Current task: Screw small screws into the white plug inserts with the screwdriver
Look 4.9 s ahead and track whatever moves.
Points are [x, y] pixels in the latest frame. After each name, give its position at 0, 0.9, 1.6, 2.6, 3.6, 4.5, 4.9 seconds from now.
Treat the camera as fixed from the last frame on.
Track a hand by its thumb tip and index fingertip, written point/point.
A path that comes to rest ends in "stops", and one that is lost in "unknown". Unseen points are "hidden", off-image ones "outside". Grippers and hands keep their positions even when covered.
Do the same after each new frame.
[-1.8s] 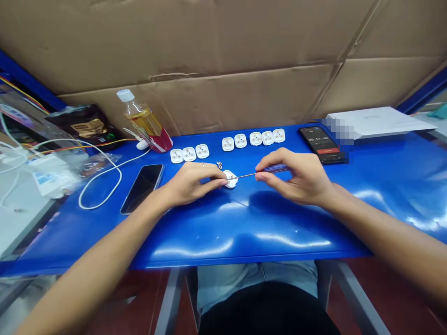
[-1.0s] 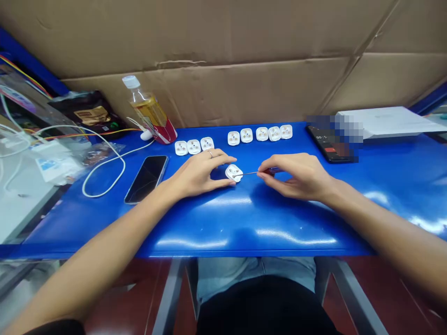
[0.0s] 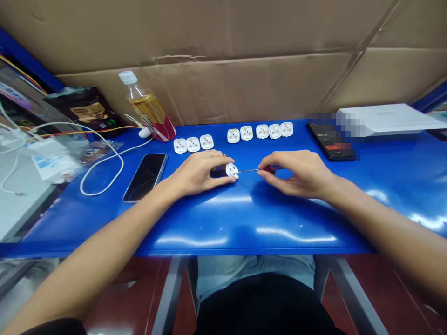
left hand: [236, 181]/[235, 164] [238, 184]/[240, 167] [239, 186]/[241, 168] [240, 186]/[241, 168] [240, 186]/[241, 170] stops
right hand: [264, 174]/[260, 172] [268, 167]/[263, 159] [268, 171]/[263, 160] [269, 168]/[264, 163] [270, 171]/[262, 161] [267, 171]/[260, 157] [263, 171]/[264, 169]

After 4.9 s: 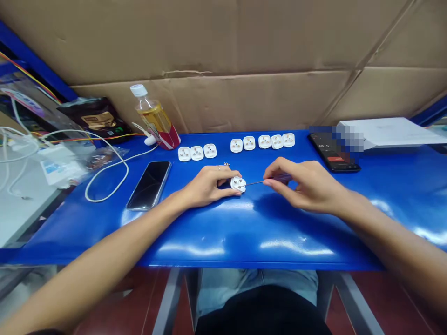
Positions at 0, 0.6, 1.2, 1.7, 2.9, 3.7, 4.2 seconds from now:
red-handled screwdriver: [268, 181] [267, 174] [275, 157] [264, 158] [260, 167] [265, 161] [264, 161]
left hand: [244, 195]/[244, 182] [243, 193]/[244, 181] [231, 174]/[232, 156] [222, 164]/[227, 158] [224, 162]/[227, 167] [220, 162]/[223, 163] [215, 163]/[217, 168]
right hand: [267, 183]/[267, 181] [262, 176]/[269, 181] [273, 156]/[280, 159] [267, 160]/[264, 159] [263, 171]/[259, 167] [271, 164]/[267, 161] [271, 164]/[267, 161]

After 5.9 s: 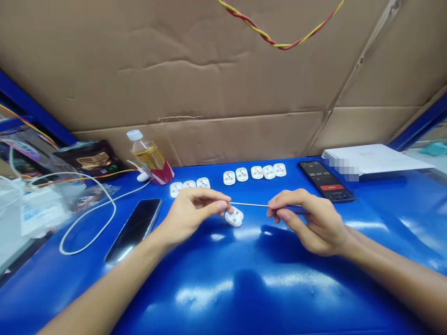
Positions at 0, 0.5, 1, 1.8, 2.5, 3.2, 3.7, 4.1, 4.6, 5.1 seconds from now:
red-handled screwdriver: [269, 207] [270, 212] [270, 212] [278, 200] [278, 199] [278, 202] [275, 212] [270, 215] stops
white plug insert: [234, 217] [234, 217] [234, 217] [238, 221] [220, 183] [217, 186] stops
white plug insert: [229, 178] [229, 178] [229, 178] [229, 178] [229, 178] [231, 178] [237, 221] stops
small metal screw: [230, 203] [237, 211] [237, 213] [245, 200] [246, 200] [245, 203] [242, 216] [240, 220] stops
left hand: [231, 204]/[232, 202] [232, 213]/[239, 212] [238, 229]/[241, 200] [241, 215]/[237, 215] [223, 177]/[222, 177] [235, 176]/[235, 172] [241, 219]/[236, 214] [240, 237]/[242, 205] [241, 236]/[243, 213] [242, 236]/[243, 213]
right hand: [278, 213]/[271, 210] [273, 215]/[272, 213] [271, 213]/[272, 218] [278, 200]/[279, 204] [281, 200]/[283, 204] [280, 202]/[281, 205] [279, 212]/[279, 215] [273, 214]/[273, 219] stops

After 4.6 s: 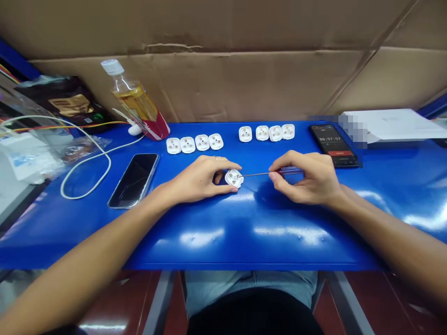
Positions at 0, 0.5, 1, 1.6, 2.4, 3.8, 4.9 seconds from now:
red-handled screwdriver: [271, 172] [272, 172] [271, 172] [272, 172] [274, 169] [280, 171] [286, 172]
small metal screw: [238, 176] [239, 176] [239, 175] [241, 174] [240, 175] [245, 171] [248, 172]
left hand: [239, 191]/[243, 171] [240, 191]/[243, 171] [241, 190]/[243, 172] [242, 190]/[243, 172] [241, 190]/[246, 172] [241, 177]/[246, 175] [241, 178]/[251, 173]
right hand: [274, 172]/[274, 177] [273, 173]/[273, 176] [270, 175]/[270, 169] [273, 174]/[273, 165] [276, 167]/[276, 160] [284, 169]/[281, 169] [288, 173]/[289, 168]

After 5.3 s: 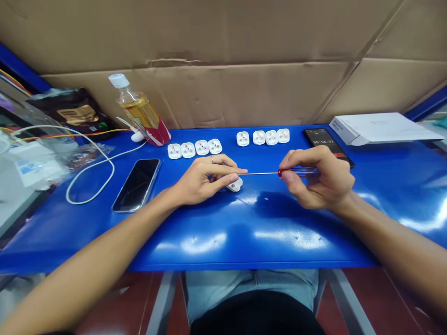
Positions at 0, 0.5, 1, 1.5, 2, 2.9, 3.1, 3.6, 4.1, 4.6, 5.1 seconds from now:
red-handled screwdriver: [279, 173] [279, 173] [282, 172] [279, 174] [273, 173] [269, 177] [269, 176] [269, 176] [268, 178] [268, 177] [266, 182]
small metal screw: [246, 173] [245, 174] [246, 172] [246, 175] [240, 177] [238, 179] [238, 178] [239, 180] stops
left hand: [239, 179]/[248, 175] [239, 180]/[248, 174] [238, 180]/[249, 176] [238, 181]/[249, 175] [238, 185]/[246, 171] [238, 193]/[241, 173] stops
right hand: [281, 174]/[281, 169] [282, 177]/[282, 171] [285, 176]/[286, 174] [280, 181]/[281, 178] [268, 175]/[274, 166] [265, 179]/[266, 174] [265, 180]/[265, 175] [266, 179]/[266, 175] [266, 180]/[265, 174] [266, 180]/[266, 178] [265, 183]/[264, 184]

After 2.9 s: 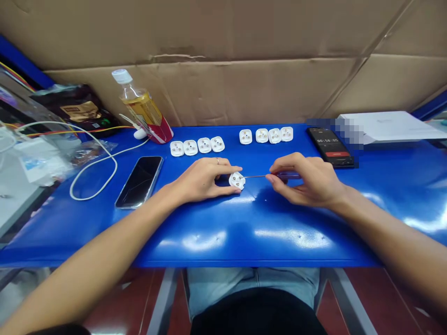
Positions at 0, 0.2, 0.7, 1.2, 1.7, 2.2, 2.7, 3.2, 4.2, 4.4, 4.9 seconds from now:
red-handled screwdriver: [272, 175] [273, 174] [273, 175] [272, 176] [272, 175] [270, 180] [271, 175] [276, 176] [307, 184] [305, 192] [296, 184]
small metal screw: [242, 177] [241, 176] [242, 177] [243, 177] [243, 177] [244, 179] [242, 174] [242, 172] [292, 213] [292, 213] [271, 201]
left hand: [240, 191]/[244, 172] [241, 192]/[244, 171] [241, 192]/[245, 172] [240, 191]/[245, 171] [240, 190]/[246, 171] [240, 190]/[247, 172] [242, 188]/[247, 166] [242, 177]/[243, 175] [240, 194]/[246, 174] stops
right hand: [268, 178]/[270, 172] [268, 178]/[269, 173] [269, 178]/[269, 173] [269, 178]/[269, 172] [270, 178]/[270, 177] [269, 181]/[267, 183] [270, 178]/[268, 177] [273, 180]/[274, 181] [305, 171]/[299, 165] [301, 181]/[295, 179] [297, 174]/[296, 177]

